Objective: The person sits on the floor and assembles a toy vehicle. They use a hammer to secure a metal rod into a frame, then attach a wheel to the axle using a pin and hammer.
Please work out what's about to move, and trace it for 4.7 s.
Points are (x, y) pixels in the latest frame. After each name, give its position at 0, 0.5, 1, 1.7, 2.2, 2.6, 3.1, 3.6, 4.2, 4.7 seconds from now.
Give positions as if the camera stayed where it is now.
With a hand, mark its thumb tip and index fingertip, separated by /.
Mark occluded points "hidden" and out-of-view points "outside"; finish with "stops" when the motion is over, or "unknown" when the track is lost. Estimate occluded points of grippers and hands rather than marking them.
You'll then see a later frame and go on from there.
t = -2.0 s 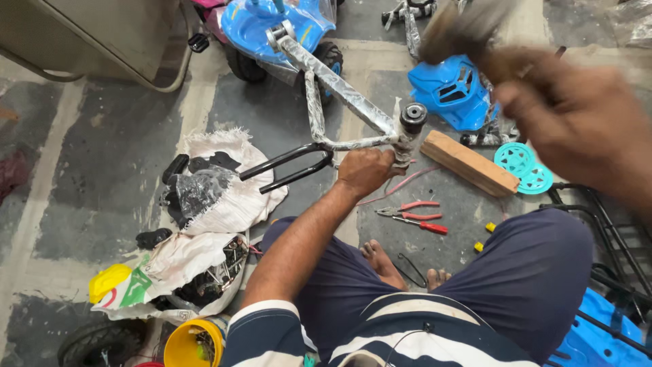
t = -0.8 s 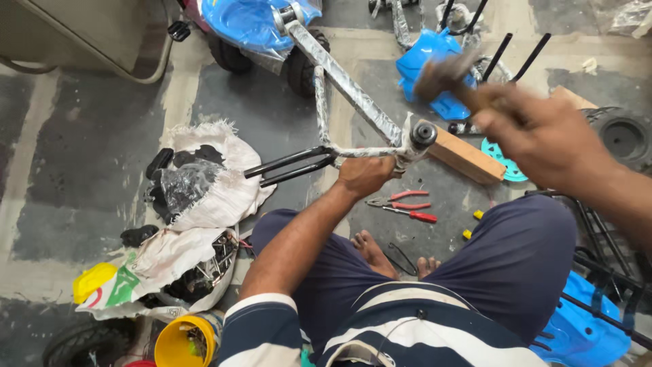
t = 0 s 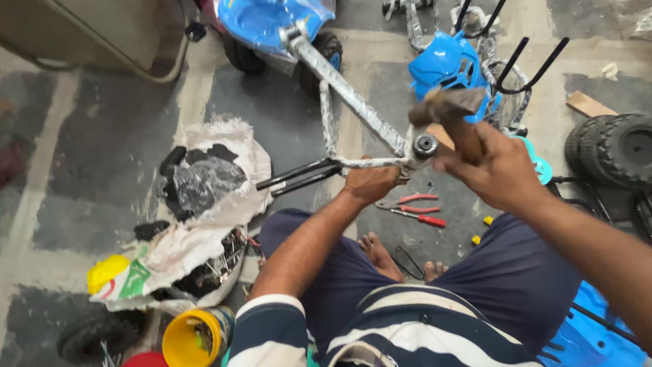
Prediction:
patterned tricycle frame with black fork: (367, 117) (369, 123) (370, 119) (380, 124) (394, 124) (421, 108) (417, 108) (426, 111) (424, 116) (425, 122)
wooden-handled hammer: (456, 122) (443, 121) (449, 128) (457, 138) (452, 158) (504, 120) (492, 115) (508, 124) (534, 131) (575, 87)
left hand: (405, 182)/(392, 172) (385, 196)/(382, 188) (346, 104)/(337, 109) (386, 86)/(337, 74) (388, 75)/(359, 60) (424, 179)/(407, 162) (441, 161)/(416, 142) (442, 173)/(419, 171) (440, 180)/(416, 178) (434, 181)/(412, 177)
right hand: (442, 166)/(462, 142) (417, 160)/(428, 139) (419, 158)/(425, 144) (416, 163)/(427, 150) (410, 168)/(416, 160) (448, 136)/(470, 136) (437, 137)/(458, 137) (461, 159)/(476, 138) (522, 176)/(531, 158) (528, 145)/(536, 132)

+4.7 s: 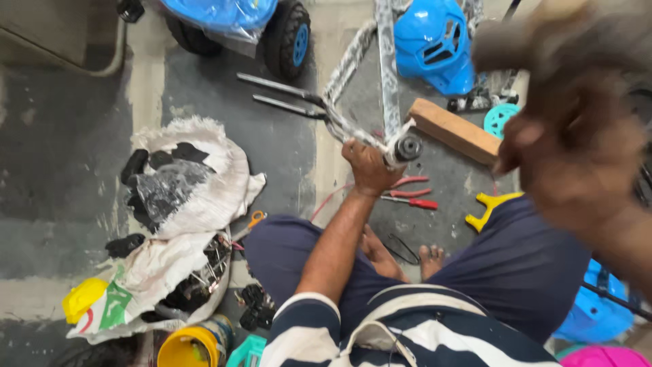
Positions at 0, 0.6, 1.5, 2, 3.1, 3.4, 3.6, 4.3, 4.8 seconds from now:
patterned tricycle frame with black fork: (390, 92) (352, 72) (312, 134) (308, 136) (331, 138) (322, 124) (327, 123) (328, 134) (328, 132)
wooden-handled hammer: (555, 66) (430, 170) (429, 206) stops
long metal axle rod: hidden hidden (378, 190) (371, 194) (397, 199) (395, 199) (397, 199) (383, 219) (385, 217)
left hand: (406, 154)/(383, 153) (385, 128)/(356, 124) (309, 157)/(310, 157) (301, 159)/(303, 164) (286, 126)/(285, 133) (285, 113)/(277, 121) (279, 109)/(270, 116) stops
right hand: (505, 133)/(511, 116) (442, 191)/(439, 168) (409, 203)/(420, 206) (404, 205)/(406, 200) (421, 211)/(422, 211) (413, 213)/(410, 207) (418, 213)/(417, 209) (404, 236)/(400, 241) (403, 233)/(402, 231)

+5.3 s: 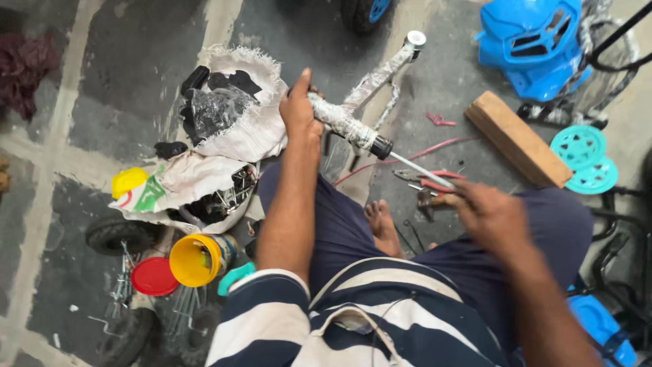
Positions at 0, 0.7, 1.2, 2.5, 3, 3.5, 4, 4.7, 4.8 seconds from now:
patterned tricycle frame with black fork: (367, 89) (391, 89) (436, 98) stops
wooden-handled hammer: (443, 200) (443, 200) (443, 200) (475, 167) (556, 73) (487, 127) (520, 79) (500, 85) (531, 59)
long metal axle rod: (423, 170) (509, 87) (453, 65) (441, 130) (447, 131) (444, 130) (442, 131) (435, 130) (437, 130)
left hand: (306, 72)/(306, 83) (322, 117)/(335, 115) (412, 123)/(401, 99) (408, 155)/(413, 141) (408, 158)/(415, 147) (409, 160)/(415, 147) (411, 160)/(415, 146) stops
right hand: (454, 202)/(458, 187) (509, 92)/(509, 80) (441, 75)/(442, 69) (483, 192)/(488, 170) (551, 118)/(573, 88) (486, 167)/(501, 139) (529, 126)/(545, 85) (505, 128)/(516, 86) (529, 106)/(562, 63)

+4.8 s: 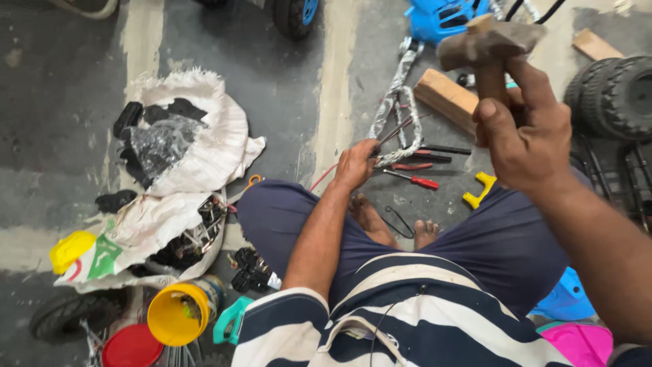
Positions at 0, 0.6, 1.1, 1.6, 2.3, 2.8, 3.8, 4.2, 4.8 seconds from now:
wooden-handled hammer: (491, 66) (447, 102) (462, 67) (430, 96) (448, 105) (426, 124) (436, 121) (414, 208) (441, 175)
long metal axle rod: (394, 131) (393, 130) (395, 131) (388, 132) (396, 129) (387, 135) (391, 130) (391, 135) (426, 115)
left hand: (376, 160)/(377, 145) (376, 159)/(376, 145) (373, 158)/(377, 144) (373, 157)/(376, 143) (377, 156)/(378, 141) (374, 155)/(376, 139) (376, 155)/(377, 137) (378, 161)/(374, 137) (381, 151)/(380, 125)
right hand: (490, 104)/(506, 64) (459, 128)/(457, 90) (464, 93)/(463, 65) (444, 124)/(439, 90) (463, 134)/(459, 100) (432, 144)/(433, 112) (442, 143)/(446, 115) (415, 206)/(407, 201) (391, 192)/(381, 175)

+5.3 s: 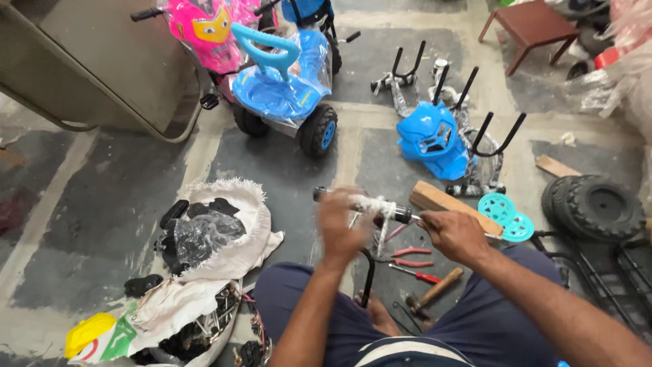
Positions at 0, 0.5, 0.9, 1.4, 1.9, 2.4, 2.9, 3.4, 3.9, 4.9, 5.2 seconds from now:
patterned tricycle frame with black fork: (377, 212) (393, 198) (390, 156) (326, 220) (329, 246) (333, 247) (332, 243) (334, 244) (333, 247) (357, 194) (369, 164)
left hand: (368, 215)/(353, 197) (371, 157)/(369, 160) (474, 255)/(441, 204) (409, 277)/(413, 245) (410, 280)/(411, 250) (409, 284)/(411, 251) (411, 284)/(415, 254) (413, 287)/(416, 255) (416, 290)/(414, 254) (419, 237)/(418, 204) (426, 198)/(421, 173)
right hand: (421, 228)/(422, 224) (456, 239)/(455, 232) (416, 238)/(419, 218) (394, 248)/(389, 233) (391, 269)/(385, 254) (387, 266)/(386, 262) (383, 261)/(384, 262) (386, 266)/(383, 261) (390, 261)/(387, 271) (392, 244)/(387, 235) (392, 220)/(391, 208)

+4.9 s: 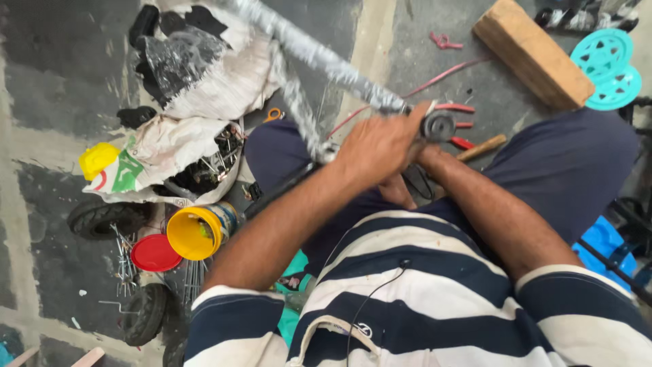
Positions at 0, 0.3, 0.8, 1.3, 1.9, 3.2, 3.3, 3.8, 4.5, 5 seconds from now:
patterned tricycle frame with black fork: (341, 71) (364, 17) (357, 15) (358, 13) (357, 13) (355, 27) (358, 26) (354, 32) (351, 28) (356, 24)
wooden-handled hammer: (477, 151) (477, 151) (477, 151) (467, 153) (444, 154) (471, 97) stops
left hand: (416, 152)/(424, 103) (438, 89)/(440, 44) (426, 94)/(433, 55) (415, 97)/(424, 60) (419, 95)/(421, 55) (413, 93)/(420, 57) (416, 91)/(421, 57) (411, 93)/(421, 63) (419, 88)/(426, 58) (418, 92)/(429, 58)
right hand: (386, 135)/(383, 122) (392, 100)/(393, 82) (389, 107)/(387, 94) (427, 153)/(429, 155) (429, 162)/(436, 156) (386, 101)/(394, 69) (381, 98)/(388, 68) (383, 94)/(390, 71) (391, 95)/(395, 81) (398, 92)/(398, 83)

